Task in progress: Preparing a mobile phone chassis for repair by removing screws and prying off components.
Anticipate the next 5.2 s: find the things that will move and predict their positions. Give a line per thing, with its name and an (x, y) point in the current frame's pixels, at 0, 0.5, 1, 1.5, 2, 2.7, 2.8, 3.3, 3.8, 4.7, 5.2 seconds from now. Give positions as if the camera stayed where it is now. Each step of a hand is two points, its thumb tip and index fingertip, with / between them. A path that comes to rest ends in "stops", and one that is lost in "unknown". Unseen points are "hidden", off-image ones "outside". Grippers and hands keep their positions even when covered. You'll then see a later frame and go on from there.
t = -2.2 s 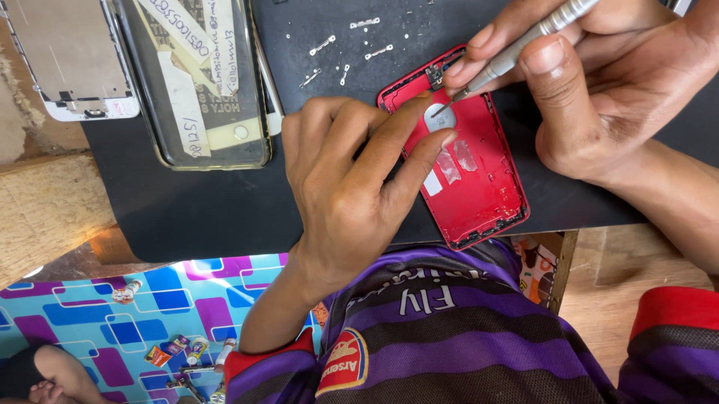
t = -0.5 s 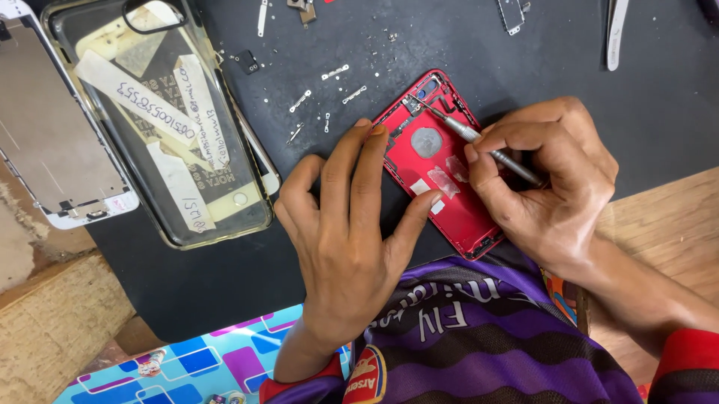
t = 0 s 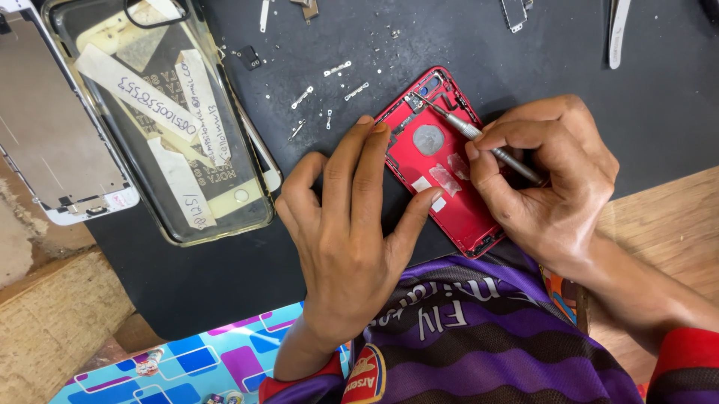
silver precision screwdriver: (485, 143) (482, 161) (472, 168) (472, 170) (473, 170) (484, 140) (484, 140) (482, 140) (474, 141) (470, 139) (470, 136)
right hand: (472, 146)/(488, 143) (470, 163)/(494, 163) (461, 175)/(484, 172) (461, 175)/(482, 176) (462, 171)/(486, 172) (473, 146)/(489, 146) (474, 146)/(489, 146) (470, 146)/(485, 143) (460, 141)/(475, 129) (449, 133)/(474, 123) (456, 128)/(471, 124)

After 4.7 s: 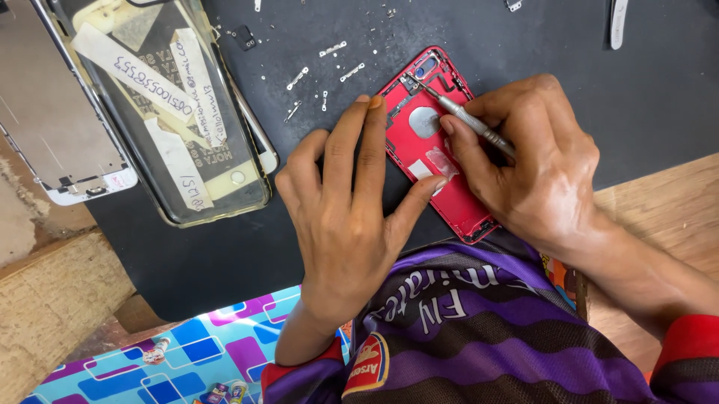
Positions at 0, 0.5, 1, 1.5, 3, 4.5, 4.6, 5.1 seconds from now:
red phone chassis: (443, 146) (444, 146) (441, 146) (438, 148) (444, 146) (482, 137) (487, 132) (514, 128)
silver precision screwdriver: (470, 120) (469, 118) (469, 116) (468, 120) (534, 142) (512, 118) (495, 122) (469, 135)
left hand: (444, 172)/(381, 106) (443, 174)/(382, 105) (444, 174)/(380, 106) (442, 172)/(378, 105) (445, 173)/(371, 102) (435, 175)/(390, 125) (432, 168)/(393, 127) (420, 157)/(412, 134)
right hand: (448, 115)/(473, 104) (455, 110)/(470, 105) (450, 107)/(465, 107) (445, 107)/(467, 110) (492, 147)/(536, 160) (553, 125)/(527, 104) (514, 133)/(505, 103) (491, 159)/(483, 134)

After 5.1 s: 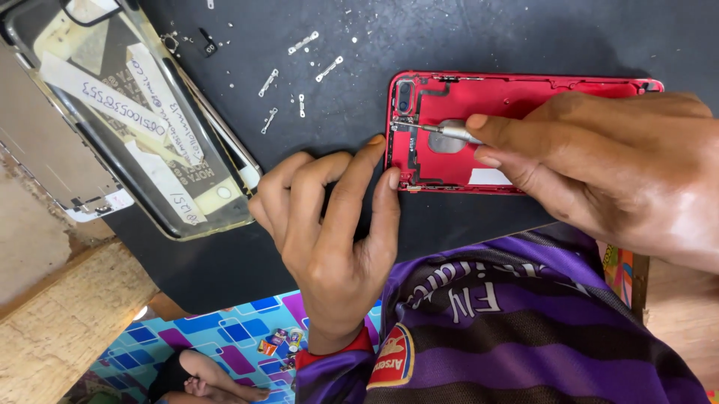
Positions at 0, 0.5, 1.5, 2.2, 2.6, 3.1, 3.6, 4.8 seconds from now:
red phone chassis: (517, 134) (514, 133) (507, 134) (497, 135) (502, 130) (466, 135) (412, 148) (409, 172)
silver precision screwdriver: (466, 135) (462, 134) (458, 129) (586, 139) (536, 137) (609, 93) (595, 85) hidden
left hand: (397, 169)/(383, 144) (396, 168)/(384, 142) (390, 166)/(382, 143) (384, 166)/(371, 137) (388, 179)/(354, 137) (474, 235)/(391, 158) (504, 230)/(375, 151) (381, 255)/(378, 187)
right hand: (496, 163)/(481, 135) (473, 150)/(482, 127) (448, 130)/(474, 120) (514, 202)/(594, 119) (485, 172)/(571, 100) (547, 145)/(567, 126) (531, 110)/(541, 102) outside

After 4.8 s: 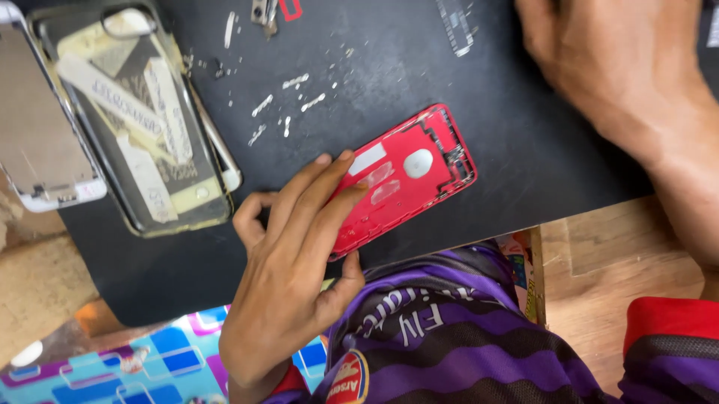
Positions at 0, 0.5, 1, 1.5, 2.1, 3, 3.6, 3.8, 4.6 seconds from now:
left hand: (358, 257)/(364, 190) (377, 173)/(373, 157) (393, 155)/(390, 132) (396, 156)/(391, 135) (401, 160)/(393, 138) (410, 163)/(393, 134) (417, 169)/(391, 140) (418, 170)/(391, 142) (379, 147)/(380, 118)
right hand: (533, 1)/(552, 21) (438, 125)/(436, 116) (420, 118)/(429, 116) (416, 122)/(425, 120) (416, 131)/(422, 125) (433, 124)/(428, 126) (437, 122)/(431, 126) (432, 119)/(428, 118) (423, 122)/(429, 116)

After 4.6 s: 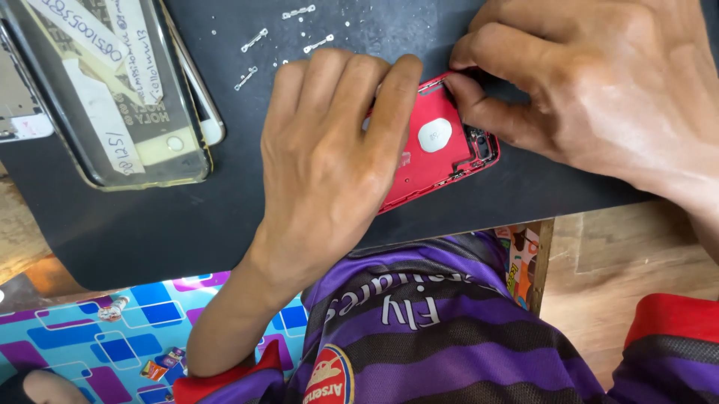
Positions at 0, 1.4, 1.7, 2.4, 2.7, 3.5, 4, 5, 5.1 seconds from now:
left hand: (410, 98)/(420, 55) (398, 104)/(405, 63) (402, 87)/(405, 59) (435, 93)/(430, 75) (439, 107)/(436, 78) (444, 116)/(437, 84) stops
right hand: (465, 69)/(475, 61) (450, 71)/(492, 70) (458, 65)/(468, 61) (492, 68)/(479, 55) (495, 74)/(474, 61) (481, 69)/(471, 54) (488, 64)/(470, 57) (496, 87)/(474, 71) (497, 85)/(474, 66)

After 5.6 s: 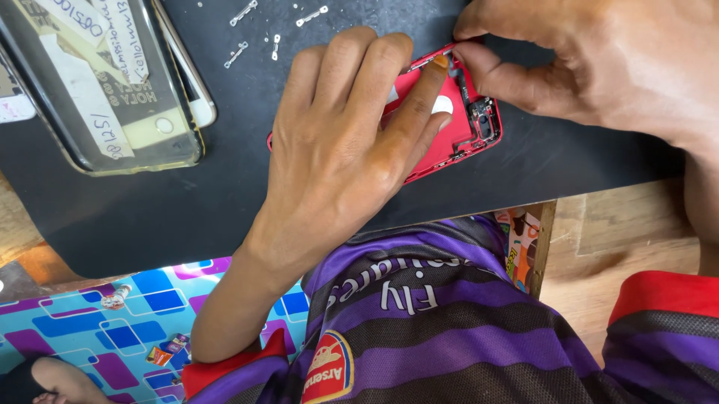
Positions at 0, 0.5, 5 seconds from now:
left hand: (442, 104)/(437, 61) (443, 139)/(438, 66) (356, 191)/(296, 116)
right hand: (473, 60)/(478, 42) (478, 38)/(490, 27) outside

